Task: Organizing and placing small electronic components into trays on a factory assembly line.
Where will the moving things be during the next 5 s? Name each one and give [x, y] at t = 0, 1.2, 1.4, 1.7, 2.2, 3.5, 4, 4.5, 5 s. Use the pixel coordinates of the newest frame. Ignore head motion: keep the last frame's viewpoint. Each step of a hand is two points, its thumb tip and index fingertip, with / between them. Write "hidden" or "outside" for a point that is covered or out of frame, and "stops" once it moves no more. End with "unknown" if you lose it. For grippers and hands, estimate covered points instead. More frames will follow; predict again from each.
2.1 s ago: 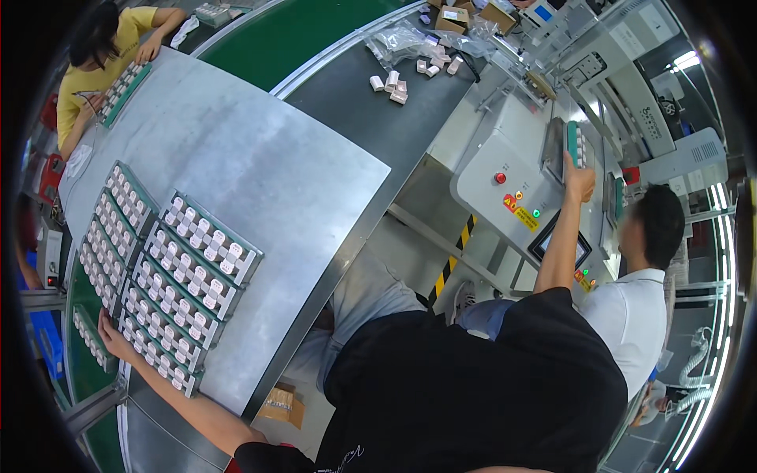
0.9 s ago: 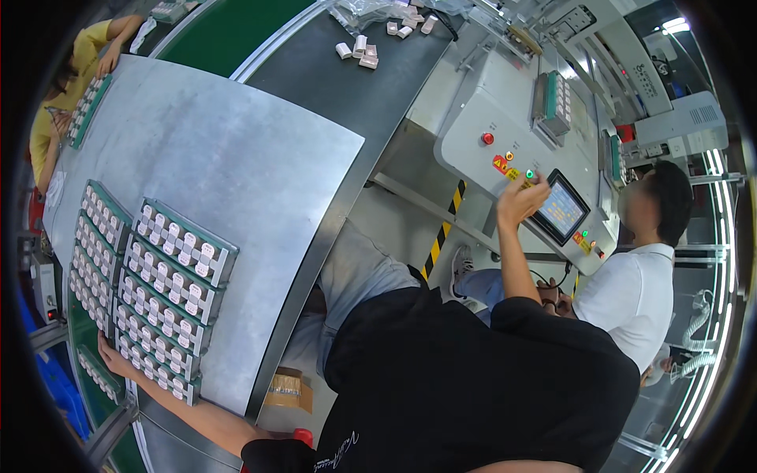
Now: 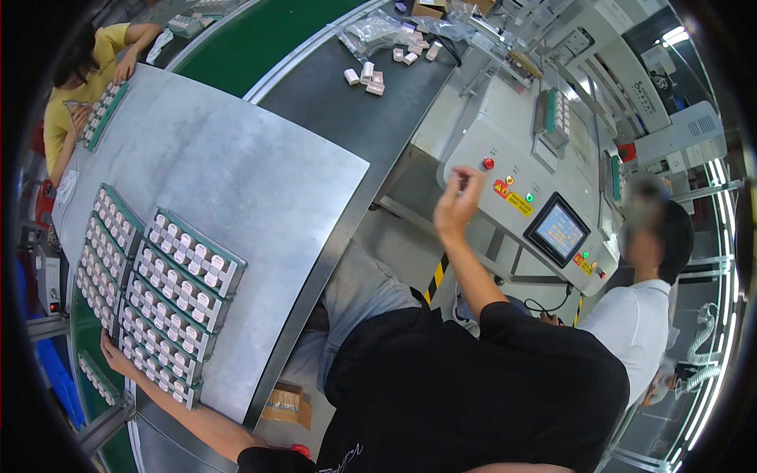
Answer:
left hand: [103, 337]/[103, 328] [112, 327]/[113, 321] [114, 330]/[117, 325] [110, 331]/[124, 327] stops
right hand: [457, 174]/[458, 172] [175, 181]/[176, 182] [171, 188]/[174, 188] [163, 198]/[158, 194] [161, 200]/[158, 199] [164, 204]/[163, 197] stops

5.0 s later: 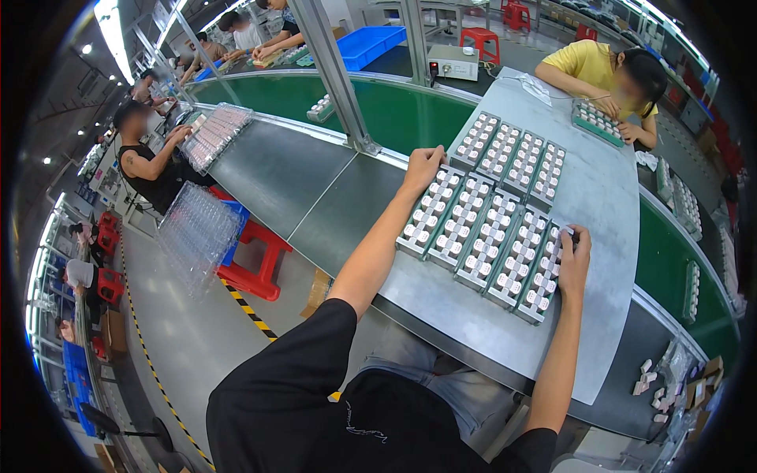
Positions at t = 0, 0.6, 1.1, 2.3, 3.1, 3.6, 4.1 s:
right hand: [565, 234]/[570, 229] [573, 233]/[568, 227] [577, 213]/[570, 225] [573, 218]/[571, 230] stops

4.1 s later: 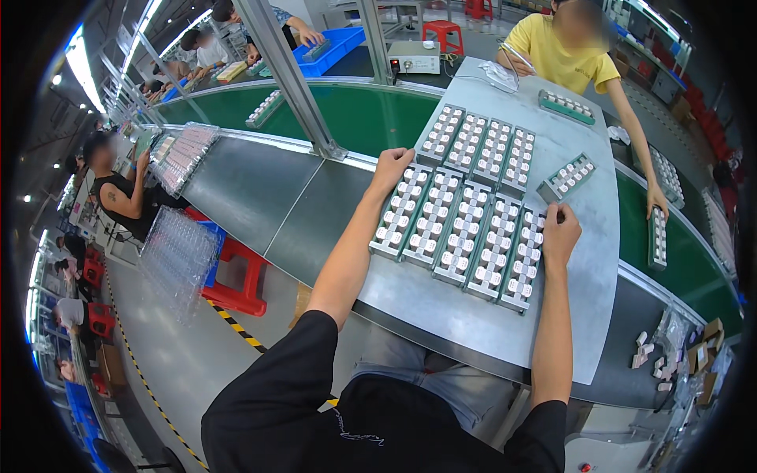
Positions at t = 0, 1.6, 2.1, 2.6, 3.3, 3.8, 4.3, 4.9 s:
green and gray component tray: [567, 177] [567, 177] [567, 177] [567, 177] [567, 177] [567, 177] [567, 177] [549, 170]
right hand: [554, 204]/[552, 212] [547, 233]/[544, 235] [544, 231]/[542, 233] [551, 241]/[545, 253] [540, 249]/[538, 270] [544, 244]/[540, 268] [547, 190]/[578, 191] [539, 173]/[572, 166]

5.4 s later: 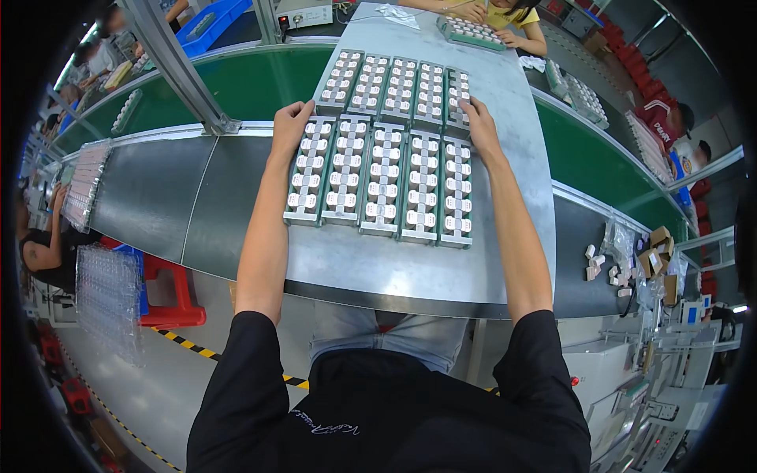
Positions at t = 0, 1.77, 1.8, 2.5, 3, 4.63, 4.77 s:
green and gray component tray: [458, 101] [520, 149] [524, 149] [515, 171] [520, 159] stops
left hand: [315, 101]/[314, 118] [316, 101]/[314, 118] [313, 102]/[311, 118] [310, 101]/[311, 116] [309, 99]/[307, 115] [299, 98]/[299, 109] [304, 96]/[305, 107]
right hand: [469, 101]/[470, 98] [547, 149]/[529, 125] [547, 145]/[533, 119] [498, 175]/[529, 144] [536, 150]/[537, 140] [576, 198]/[591, 193] [599, 242]/[614, 247]

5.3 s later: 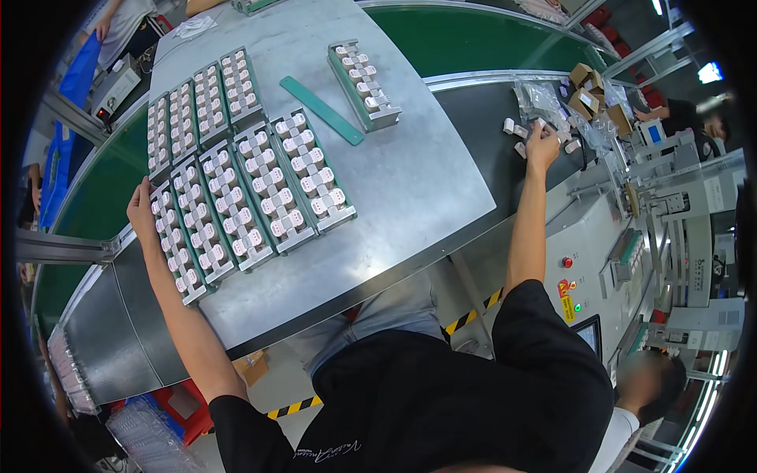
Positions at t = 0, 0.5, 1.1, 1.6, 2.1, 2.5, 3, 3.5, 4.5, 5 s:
small pale pink component: [541, 125] [533, 101] [404, 96] [391, 98] stops
small pale pink component: hidden hidden hidden hidden hidden [514, 127] [443, 76] [384, 82] stops
right hand: [536, 121]/[541, 125] [542, 101]/[533, 91] [410, 104]/[401, 87] [408, 107]/[391, 91] [445, 98]/[440, 85] [508, 125]/[523, 121] [446, 85]/[449, 72] [393, 92]/[386, 78] [392, 90]/[383, 82] [499, 102]/[514, 99]

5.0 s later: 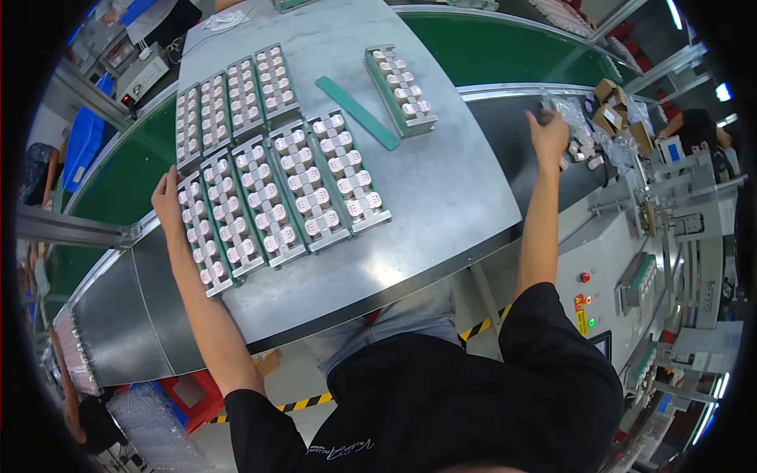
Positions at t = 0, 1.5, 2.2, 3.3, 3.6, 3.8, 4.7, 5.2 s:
flat green strip: [357, 114] [357, 114] [347, 100] [382, 92] stops
left hand: [172, 166]/[181, 176] [175, 165]/[185, 180] [177, 166]/[187, 180] [175, 166]/[186, 179] [173, 167]/[184, 180] [175, 164]/[185, 177] [161, 170]/[164, 168] [172, 169]/[182, 179]
right hand: [527, 114]/[541, 112] [401, 47]/[407, 49] [357, 108]/[369, 101] [420, 76]/[417, 81] [424, 74]/[413, 83] [420, 74]/[419, 76] [632, 213]/[648, 226] [637, 267]/[640, 287]

